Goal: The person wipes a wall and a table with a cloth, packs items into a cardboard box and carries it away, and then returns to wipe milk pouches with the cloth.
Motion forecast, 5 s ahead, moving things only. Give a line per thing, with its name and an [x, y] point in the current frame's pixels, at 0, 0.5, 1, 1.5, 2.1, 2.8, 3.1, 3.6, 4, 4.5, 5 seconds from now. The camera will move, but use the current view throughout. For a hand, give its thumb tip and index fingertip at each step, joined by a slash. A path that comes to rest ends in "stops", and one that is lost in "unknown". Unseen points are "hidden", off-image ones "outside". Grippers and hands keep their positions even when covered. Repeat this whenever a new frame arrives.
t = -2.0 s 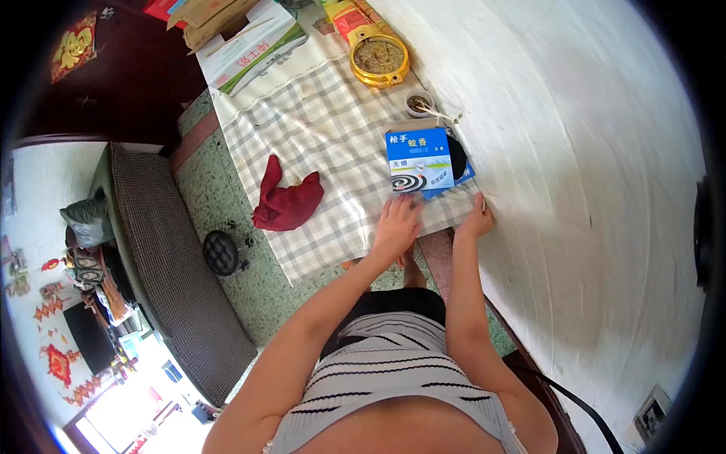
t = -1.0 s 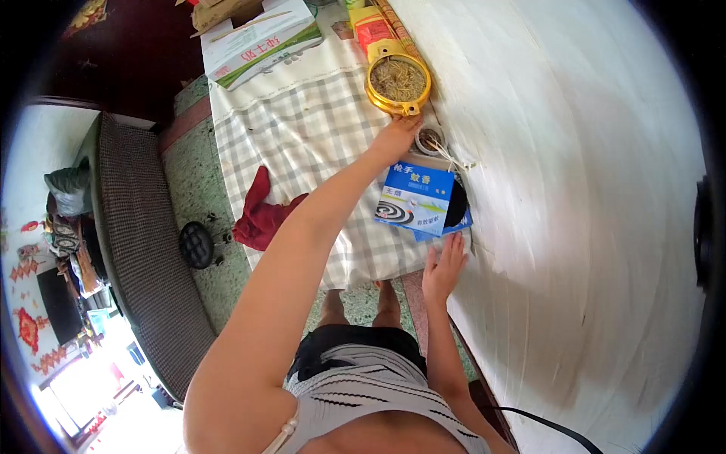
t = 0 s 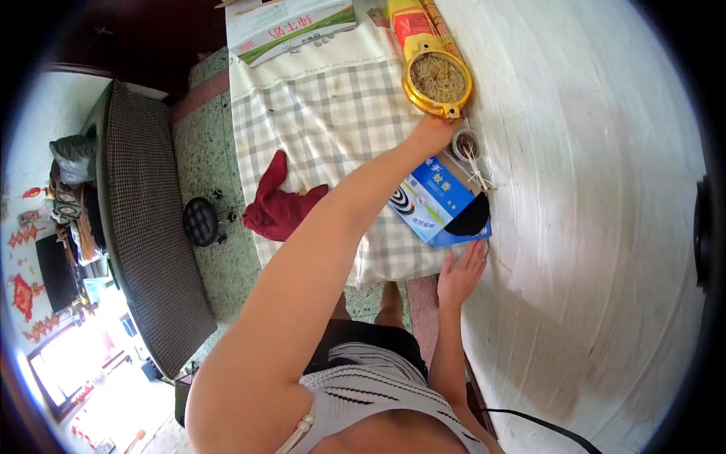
blue mosquito coil box: [432, 197] [432, 197] [432, 197] [432, 197] [432, 197] [432, 197] [432, 197] [432, 197] [408, 198] [383, 215] [415, 238]
dark red cloth: [278, 208] [278, 208] [278, 208] [278, 208] [278, 208] [278, 208] [300, 214] [297, 219] [299, 223] [287, 226] [272, 207]
left hand: [452, 132]/[457, 119] [449, 133]/[462, 117] [441, 141]/[455, 131] [394, 66]/[403, 50] [401, 75]/[403, 50] [305, 168]/[290, 143] [300, 194]/[287, 172] [289, 225]/[271, 211] [284, 247]/[268, 222] [263, 231]/[258, 211] [254, 192]/[268, 179]
right hand: [451, 253]/[475, 241] [456, 252]/[480, 240] [454, 252]/[480, 240] [455, 251]/[481, 239] [455, 252]/[480, 240] [457, 251]/[479, 238] [449, 264]/[472, 252] [354, 274]/[361, 255] [361, 233]/[383, 211] [356, 232]/[400, 241] [397, 256]/[414, 264]

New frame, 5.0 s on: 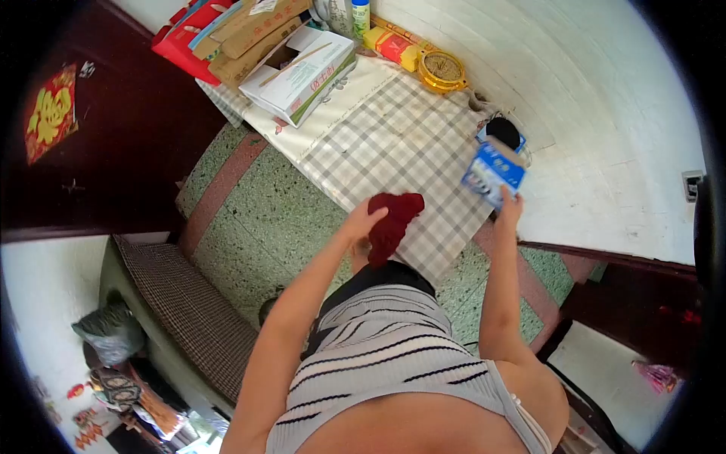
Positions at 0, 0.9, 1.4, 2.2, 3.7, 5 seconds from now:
blue mosquito coil box: [495, 174] [503, 142] stops
dark red cloth: [391, 222] [392, 137] [364, 70] [360, 113] [450, 193] [336, 139]
left hand: [386, 208]/[381, 198] [334, 168]/[340, 132] [330, 174]/[342, 137] [329, 177]/[340, 141] [309, 183]/[332, 145] [264, 76]/[262, 58]
right hand: [500, 184]/[509, 186] [389, 146]/[396, 125] [359, 67]/[363, 47] [354, 128]/[350, 106] [444, 204]/[454, 189] [304, 75]/[330, 64]

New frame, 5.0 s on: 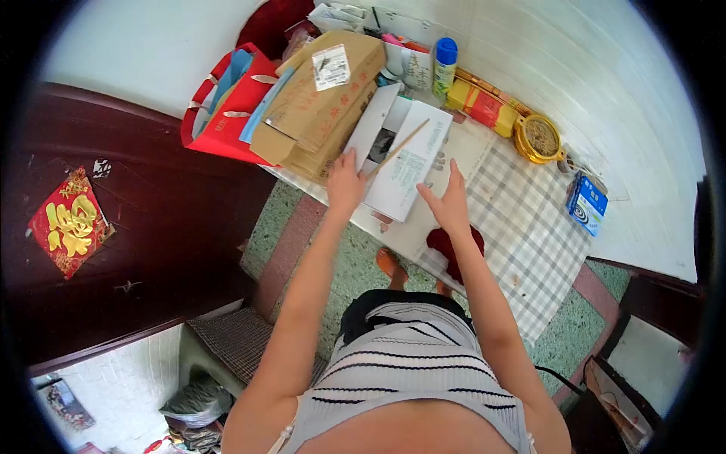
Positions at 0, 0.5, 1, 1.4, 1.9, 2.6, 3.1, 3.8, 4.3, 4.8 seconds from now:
white and green cardboard milk box: [397, 153] [392, 156] [459, 165] [534, 253] [531, 256] [534, 258] [538, 258] [534, 259] [536, 257] [542, 259]
thin wooden stick: [397, 150] [397, 150] [397, 150] [397, 150] [571, 267] [574, 266] stops
bunch of silver milk pouches: [381, 145] [381, 145] [381, 145] [381, 145] [381, 145] [525, 253] [517, 241] hidden hidden hidden
left hand: [360, 172]/[350, 148] [336, 158]/[334, 149] [390, 185]/[397, 173] [504, 269]/[508, 257] [506, 269]/[512, 240] [523, 267]/[526, 255] [529, 277]/[531, 272] [529, 289]/[530, 280] [513, 281]/[517, 276] [529, 266]/[528, 261]
right hand: [424, 185]/[448, 165] [416, 171]/[421, 164] [507, 202]/[493, 195] [568, 278]/[566, 275] [561, 279]/[575, 272] [569, 282]/[577, 271] stops

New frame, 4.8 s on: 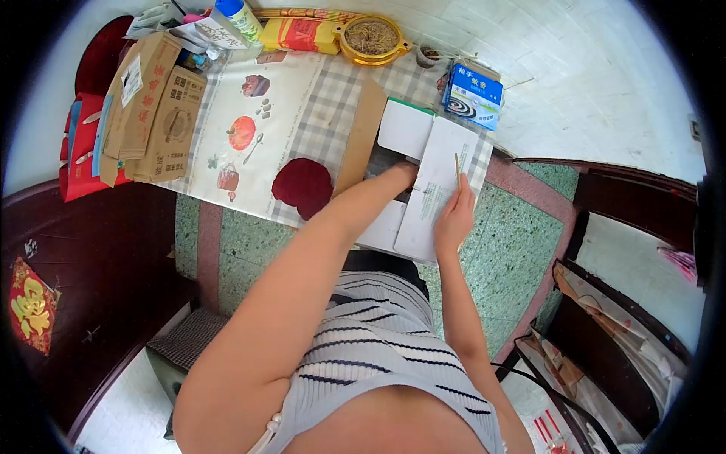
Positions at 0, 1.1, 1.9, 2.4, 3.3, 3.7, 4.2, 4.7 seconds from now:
white and green cardboard milk box: [411, 174] [401, 176] [407, 184] [388, 187] [413, 180] [393, 177] [396, 183] [398, 203]
thin wooden stick: [458, 173] [457, 175] [461, 179] [376, 133] [287, 163] stops
bunch of silver milk pouches: hidden [371, 174] [275, 139] stops
left hand: [417, 184]/[416, 178] [375, 160]/[375, 156] [396, 218]/[407, 194] [334, 192]/[343, 188] [374, 243]/[383, 222] [346, 244]/[359, 202] [376, 252]/[387, 211] [373, 248]/[380, 235]
right hand: [458, 191]/[465, 176] [457, 195]/[465, 177] [467, 185]/[471, 174] [364, 127]/[353, 135] [399, 209]/[429, 179] [418, 214]/[465, 186] [420, 223]/[468, 197] [410, 248]/[460, 234]

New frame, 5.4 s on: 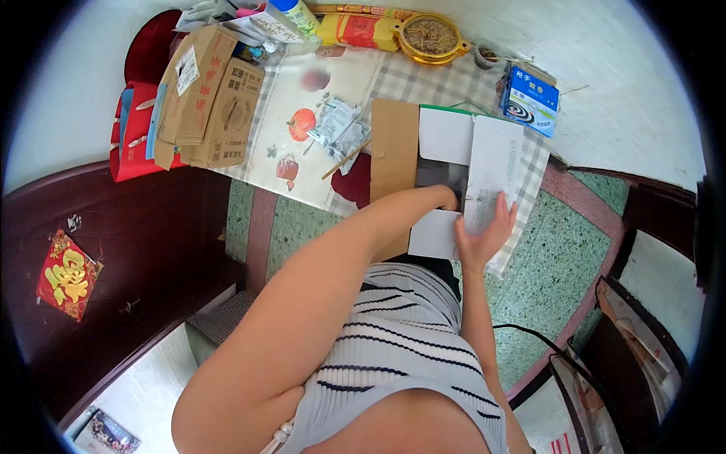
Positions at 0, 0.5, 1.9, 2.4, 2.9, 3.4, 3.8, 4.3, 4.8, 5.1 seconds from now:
white and green cardboard milk box: [445, 179] [446, 177] [445, 187] [447, 221] [464, 231] [481, 224] [476, 228] [468, 231] stops
left hand: [450, 227]/[456, 220] [430, 207]/[434, 201] [454, 155]/[455, 126] [451, 167]/[463, 149] [471, 198]/[487, 177] [443, 214]/[459, 198] [452, 213]/[464, 198] [446, 219]/[457, 202] stops
right hand: [465, 217]/[503, 196] [465, 210]/[502, 185] [464, 116]/[473, 107] [503, 172]/[507, 166] [530, 198]/[534, 196] [509, 228]/[515, 227] [495, 228]/[510, 224] [494, 223]/[501, 228] [497, 219]/[508, 222] [498, 209]/[506, 215]

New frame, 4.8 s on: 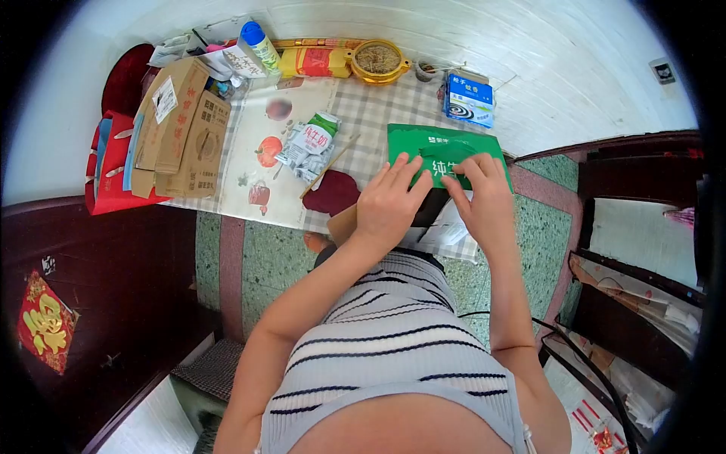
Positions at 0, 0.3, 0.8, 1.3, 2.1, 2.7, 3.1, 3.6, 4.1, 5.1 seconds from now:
white and green cardboard milk box: [439, 190] [439, 191] [438, 190] [435, 182] [422, 185] [420, 192] [432, 183] [432, 180] [432, 172] [438, 167]
torn strip of tape and paper: hidden hidden hidden hidden [471, 194] [581, 247] hidden hidden hidden hidden
left hand: [418, 188]/[425, 173] [418, 185]/[424, 170] [419, 183]/[423, 169] [420, 165]/[423, 145] [421, 131]/[413, 117] [399, 146]/[385, 134] [405, 153]/[391, 124] [405, 173]/[404, 119] [398, 157]/[390, 106] [390, 133]/[387, 119]
right hand: [458, 178]/[468, 177] [457, 173]/[465, 175] [464, 165]/[476, 170] [460, 175]/[468, 178] [482, 224]/[485, 228] [624, 304]/[616, 299] [471, 193]/[505, 176] [456, 187]/[491, 160] [465, 175]/[492, 156] [463, 208]/[470, 213]

